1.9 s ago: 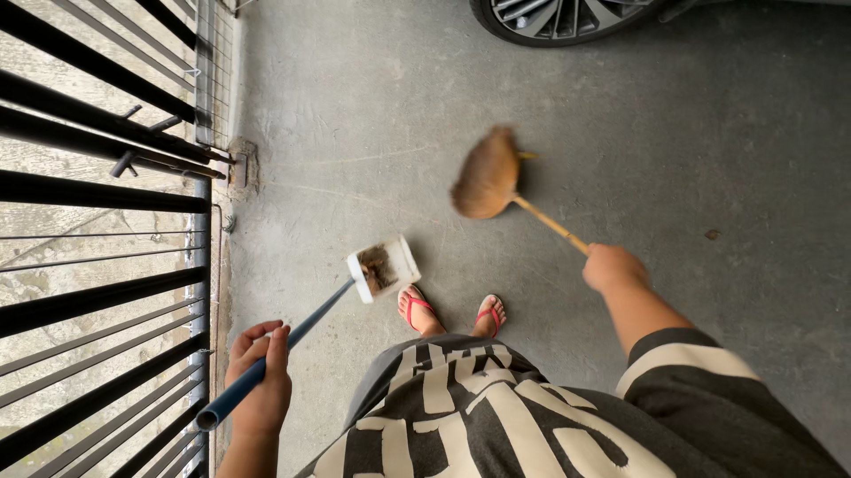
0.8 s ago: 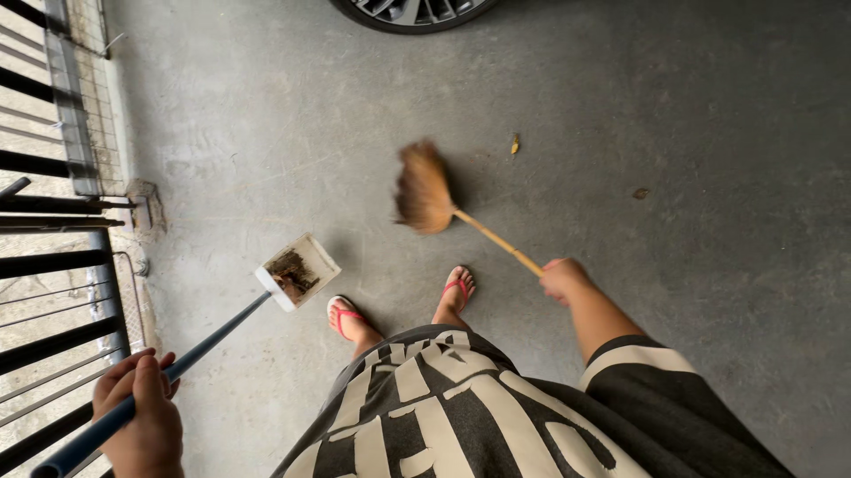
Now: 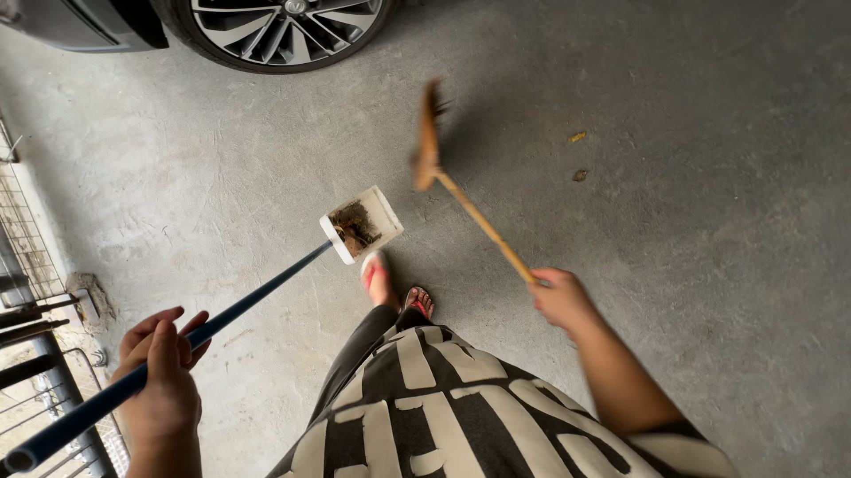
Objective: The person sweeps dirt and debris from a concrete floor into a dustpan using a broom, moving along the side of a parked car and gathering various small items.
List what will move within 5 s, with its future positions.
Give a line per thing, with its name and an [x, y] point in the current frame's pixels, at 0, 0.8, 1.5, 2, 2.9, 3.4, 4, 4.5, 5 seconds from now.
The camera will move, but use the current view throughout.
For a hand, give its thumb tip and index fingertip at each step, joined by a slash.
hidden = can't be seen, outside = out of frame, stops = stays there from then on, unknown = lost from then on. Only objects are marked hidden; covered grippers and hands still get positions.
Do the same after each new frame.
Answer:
straw broom with bamboo handle: [437, 173] [537, 115] outside outside [633, 25] [530, 2] [619, 107] [522, 178] [672, 153]
white dustpan with blue handle: [358, 226] [338, 114] [433, 39] [494, 11] [509, 5] [523, 36] [474, 145] [477, 150] [601, 151]
left hand: [165, 322]/[180, 316] [198, 140]/[218, 162] [339, 104]/[353, 134] [406, 49]/[417, 79] [432, 35]/[435, 58] [445, 62]/[444, 88] [365, 171]/[376, 194] [387, 170]/[388, 189] [548, 181]/[539, 207]
right hand: [529, 287]/[528, 276] [580, 210]/[575, 205] [553, 23]/[546, 24] [679, 55]/[668, 59] [681, 108]/[672, 115] [583, 122]/[572, 122] [649, 182]/[646, 180] [598, 261]/[589, 255] [731, 224]/[724, 219]

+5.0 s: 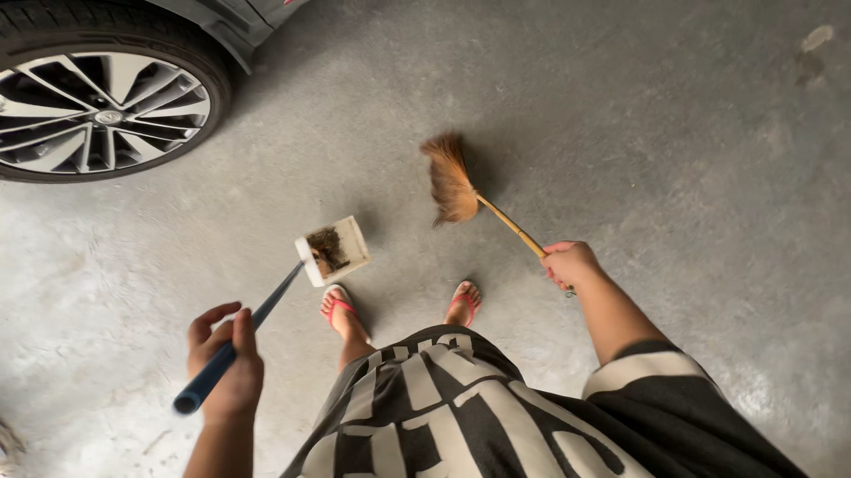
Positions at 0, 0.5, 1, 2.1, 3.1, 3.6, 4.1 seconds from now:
straw broom with bamboo handle: [476, 197] [526, 100] [529, 194] [486, 201] [444, 209] [411, 246] [420, 226]
white dustpan with blue handle: [328, 251] [466, 227] [470, 216] [448, 216] [398, 256] [380, 278] [367, 287]
left hand: [248, 312]/[259, 334] [409, 267]/[412, 293] [427, 236]/[429, 261] [406, 210]/[406, 232] [349, 277]/[357, 296] [346, 256]/[348, 272] [332, 270]/[342, 296]
right hand: [543, 260]/[541, 253] [599, 196]/[599, 180] [640, 284]/[636, 273] [633, 300]/[620, 287] [589, 302]/[581, 287] [504, 317]/[500, 303] [557, 315]/[549, 297]

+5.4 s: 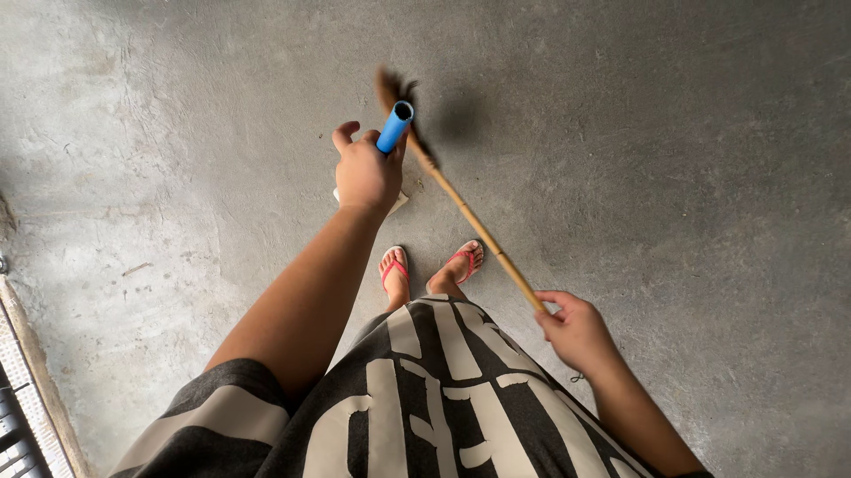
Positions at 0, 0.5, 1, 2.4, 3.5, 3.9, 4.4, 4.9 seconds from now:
straw broom with bamboo handle: [431, 166] [400, 202] [300, 104] [382, 225] [662, 88] [648, 21] outside outside
white dustpan with blue handle: [396, 197] [385, 151] [361, 211] [329, 253] [479, 142] [470, 123] [479, 75] outside
left hand: [402, 134]/[385, 147] [395, 155]/[381, 161] [251, 274]/[264, 297] [168, 337]/[194, 351] [424, 127]/[416, 134] [454, 43]/[449, 75] outside outside
right hand: [535, 316]/[535, 297] [476, 306]/[477, 292] [449, 219]/[446, 206] [484, 285]/[481, 283] [734, 232]/[728, 220] [736, 125]/[727, 126] outside outside

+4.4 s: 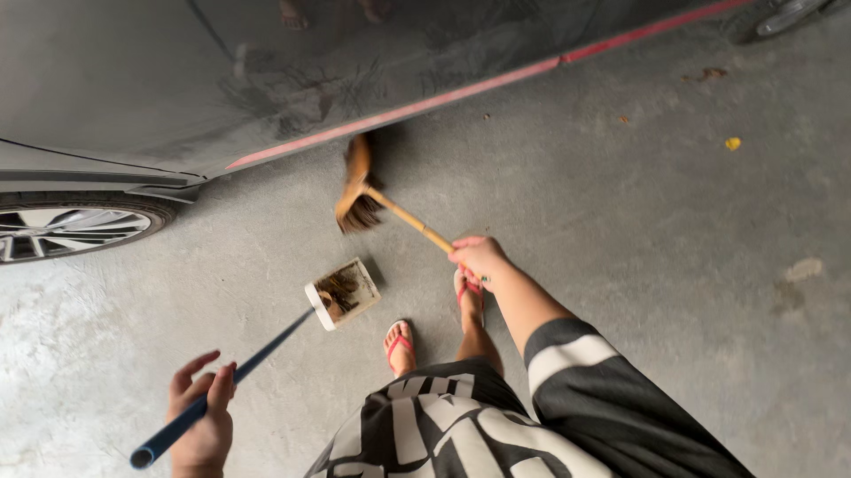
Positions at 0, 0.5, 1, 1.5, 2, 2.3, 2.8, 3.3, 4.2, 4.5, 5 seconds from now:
straw broom with bamboo handle: [366, 189] [482, 115] [548, 120] [541, 124] [569, 178] [585, 204] [679, 313] [825, 408] outside outside outside
white dustpan with blue handle: [339, 295] [385, 217] [427, 180] [434, 172] [432, 172] [432, 169] [432, 169] [432, 169] [432, 169] [432, 169] hidden
left hand: [221, 370]/[234, 385] [341, 206]/[340, 224] [426, 97]/[417, 100] [444, 55]/[423, 61] [441, 68]/[404, 55] [472, 127]/[416, 97] [566, 410]/[539, 371] [742, 420]/[720, 391] outside outside outside
right hand: [450, 258]/[450, 249] [556, 191]/[553, 187] [659, 252]/[642, 245] [596, 213]/[586, 214] [689, 305]/[680, 300] [692, 338]/[672, 338] [747, 467]/[724, 463] outside outside outside outside

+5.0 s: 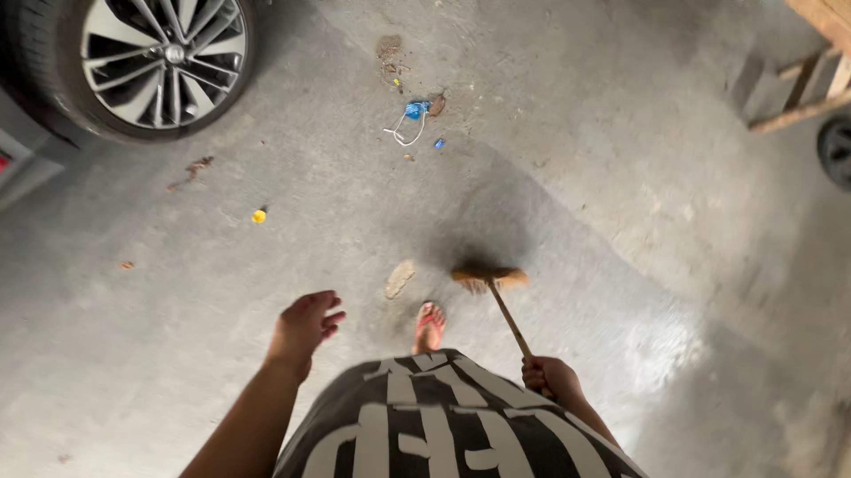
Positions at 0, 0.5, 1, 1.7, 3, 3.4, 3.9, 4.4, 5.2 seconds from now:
straw broom with bamboo handle: [491, 284] [506, 167] [435, 105] outside outside outside outside outside outside
left hand: [333, 293]/[340, 292] [356, 221]/[359, 226] [362, 114]/[365, 125] outside outside outside [579, 16]/[571, 24] [548, 5]/[541, 16] outside
right hand: [531, 354]/[528, 356] [512, 193]/[515, 196] [528, 152]/[524, 157] [657, 5]/[653, 13] outside outside outside outside outside

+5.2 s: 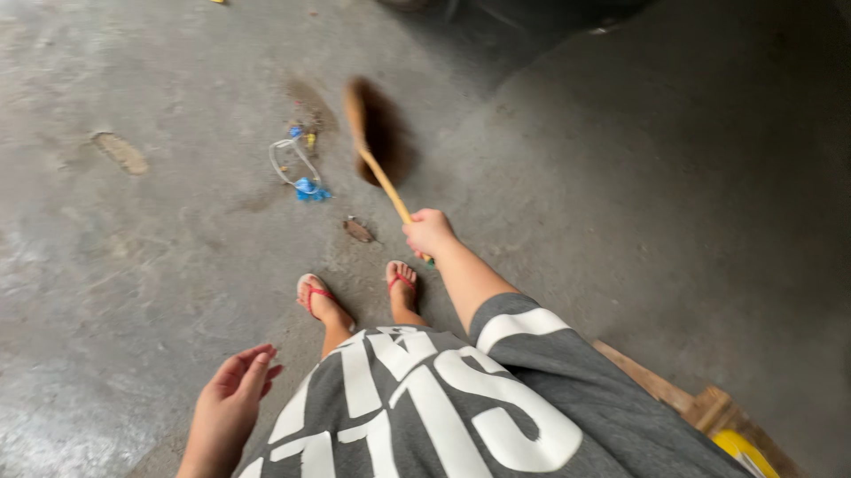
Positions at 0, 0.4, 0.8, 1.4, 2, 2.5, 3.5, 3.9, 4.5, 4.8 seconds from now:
straw broom with bamboo handle: [364, 151] [463, 156] [491, 128] [322, 158] [370, 270] [130, 105] [261, 266] [307, 200] [221, 155] [239, 190]
blue wrapper with white string: [306, 186] [306, 186] [306, 186] [306, 186] [306, 186] [171, 96] [107, 52] stops
left hand: [266, 355]/[276, 349] [289, 326]/[296, 320] [321, 338]/[325, 329] [282, 357]/[285, 348] [124, 347]/[141, 338] [83, 369]/[105, 359] [184, 234]/[188, 231] [234, 252]/[236, 249] [225, 254]/[229, 248] [186, 244]/[193, 236]
right hand: [404, 227]/[405, 224] [530, 294]/[534, 276] [509, 182]/[508, 188] [456, 271]/[452, 256] [429, 326]/[433, 338] [250, 181]/[248, 187] [402, 172]/[393, 177] [383, 135]/[379, 139] [358, 60]/[343, 61] [335, 118]/[330, 117]

